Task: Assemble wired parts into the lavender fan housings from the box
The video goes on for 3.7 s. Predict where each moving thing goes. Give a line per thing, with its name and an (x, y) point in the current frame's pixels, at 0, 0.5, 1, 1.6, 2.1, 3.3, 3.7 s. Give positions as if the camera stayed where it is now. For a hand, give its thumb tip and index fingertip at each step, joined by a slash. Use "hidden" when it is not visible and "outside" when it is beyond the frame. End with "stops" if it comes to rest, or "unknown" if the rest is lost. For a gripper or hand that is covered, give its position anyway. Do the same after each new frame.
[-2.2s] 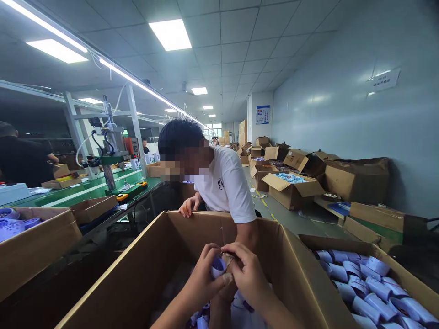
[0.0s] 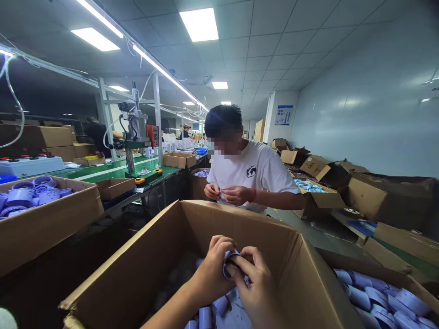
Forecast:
lavender fan housing: (230, 264) (235, 265) (224, 251) (231, 258) (227, 268) (236, 254) (234, 257)
small wired part: (230, 268) (227, 259) (224, 251) hidden hidden (237, 256) (236, 259)
left hand: (233, 272)/(237, 257) (233, 271)/(237, 260) (234, 270)/(230, 238) (238, 260)/(234, 242) (224, 272)/(227, 250) (235, 252)/(228, 240) (241, 255)/(226, 245)
right hand: (233, 268)/(224, 261) (232, 263)/(239, 260) unknown

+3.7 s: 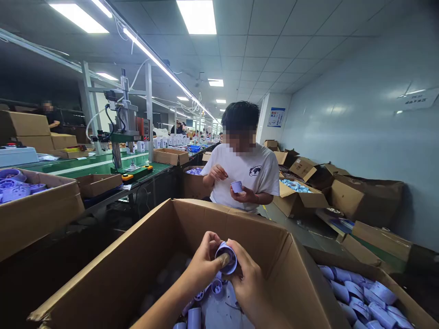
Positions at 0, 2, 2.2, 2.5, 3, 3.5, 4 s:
lavender fan housing: hidden hidden hidden (213, 256) (208, 265) (212, 279) (209, 282)
small wired part: hidden hidden hidden (222, 263) (232, 250) (235, 253) (241, 256)
left hand: (234, 257)/(219, 246) (218, 258)/(222, 262) (216, 262)/(219, 265) (217, 260)/(218, 248) (222, 255)/(219, 254) (227, 255)/(223, 272) (226, 258)/(220, 276)

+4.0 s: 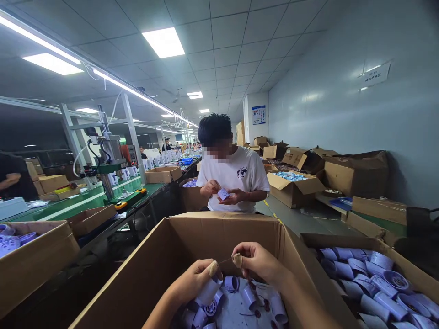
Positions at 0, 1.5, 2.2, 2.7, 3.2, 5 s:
lavender fan housing: (207, 292) (218, 270) (217, 266) (219, 271) (221, 259) hidden
small wired part: (234, 259) (227, 268) (221, 267) (219, 272) hidden hidden
left hand: (219, 264)/(219, 284) (227, 282)/(224, 259) (227, 281)/(219, 252) (214, 291)/(213, 245) (223, 259)/(212, 243) (218, 264)/(222, 265)
right hand: (230, 260)/(232, 261) (228, 275)/(216, 266) (232, 269)/(221, 264) (223, 286)/(212, 258) (237, 268)/(216, 249) unknown

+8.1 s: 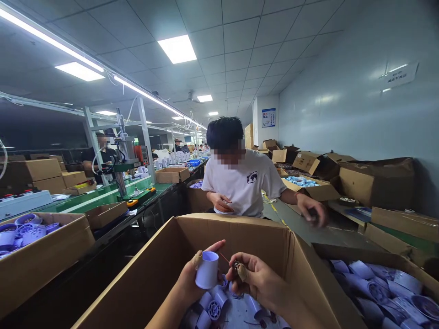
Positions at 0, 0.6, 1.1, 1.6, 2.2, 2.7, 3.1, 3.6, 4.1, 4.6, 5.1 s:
lavender fan housing: (207, 270) (209, 264) (216, 260) (218, 265) (219, 267) (219, 277) (222, 279) (222, 275) (223, 280) (232, 262) (229, 267)
small wired part: (237, 268) (246, 252) (239, 273) (232, 282) (229, 279) (232, 298) (233, 274) (228, 276) (223, 278) (233, 263) (231, 271)
left hand: (201, 249)/(223, 243) (211, 271)/(214, 237) (228, 278)/(223, 249) (225, 286)/(224, 254) (216, 288)/(226, 262) (212, 293)/(222, 267) (216, 300)/(224, 267) (217, 300)/(219, 266) (220, 297)/(216, 257) (234, 273)/(228, 249) (230, 277)/(221, 244)
right hand: (237, 267)/(232, 267) (247, 255)/(243, 249) (237, 278)/(235, 273) (225, 290)/(226, 283) (227, 282)/(224, 282) (235, 312)/(222, 307) (235, 281)/(220, 272) (228, 278)/(220, 274) (225, 299)/(219, 261) (234, 272)/(233, 250) (233, 277)/(225, 253)

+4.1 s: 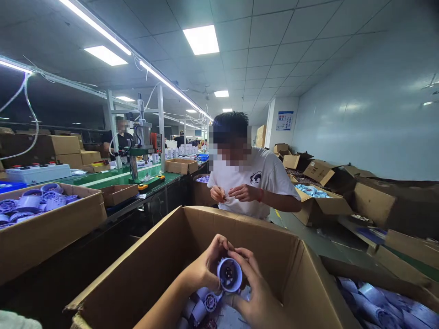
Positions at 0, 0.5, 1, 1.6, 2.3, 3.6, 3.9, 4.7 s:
lavender fan housing: (229, 274) (241, 258) (236, 263) (240, 255) (237, 252) (241, 252) (236, 254) (235, 259)
small wired part: (229, 272) (241, 259) (238, 267) (240, 255) hidden hidden hidden hidden
left hand: (225, 290)/(224, 250) (243, 270)/(237, 245) (236, 273)/(229, 239) (238, 259)/(228, 250) (233, 260)/(237, 269) (240, 256)/(234, 238) (240, 259)/(237, 240) (245, 260)/(242, 248)
right hand: (228, 293)/(226, 255) (240, 268)/(242, 246) (238, 274)/(234, 248) (243, 263)/(240, 243) (241, 262)/(239, 245) (240, 261)/(242, 245) (240, 259)/(237, 247) (244, 264)/(235, 247)

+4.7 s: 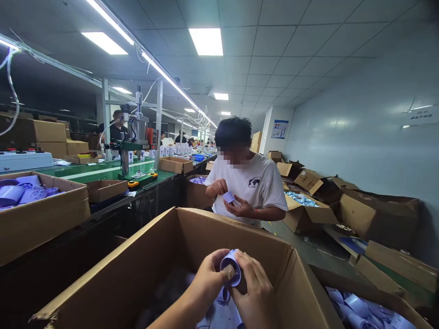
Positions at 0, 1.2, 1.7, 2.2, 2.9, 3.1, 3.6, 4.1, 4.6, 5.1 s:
lavender fan housing: (230, 269) (278, 247) hidden hidden hidden hidden hidden hidden hidden hidden
lavender fan housing: hidden hidden hidden (214, 285) (212, 273) (208, 277) (206, 272) (219, 257) (211, 262) (210, 248)
small wired part: hidden hidden hidden hidden hidden hidden hidden (241, 261) (233, 271) (247, 263)
left hand: (241, 271)/(238, 256) (230, 273)/(230, 252) (228, 309)/(234, 309) (213, 297)/(218, 292) (216, 279)/(218, 277) (212, 285)/(214, 281) (200, 261)/(203, 258) (228, 280)/(224, 247) (202, 261)/(221, 249) (207, 244)/(217, 240)
right hand: (238, 275)/(231, 255) (273, 259)/(280, 244) (294, 269)/(294, 269) unknown

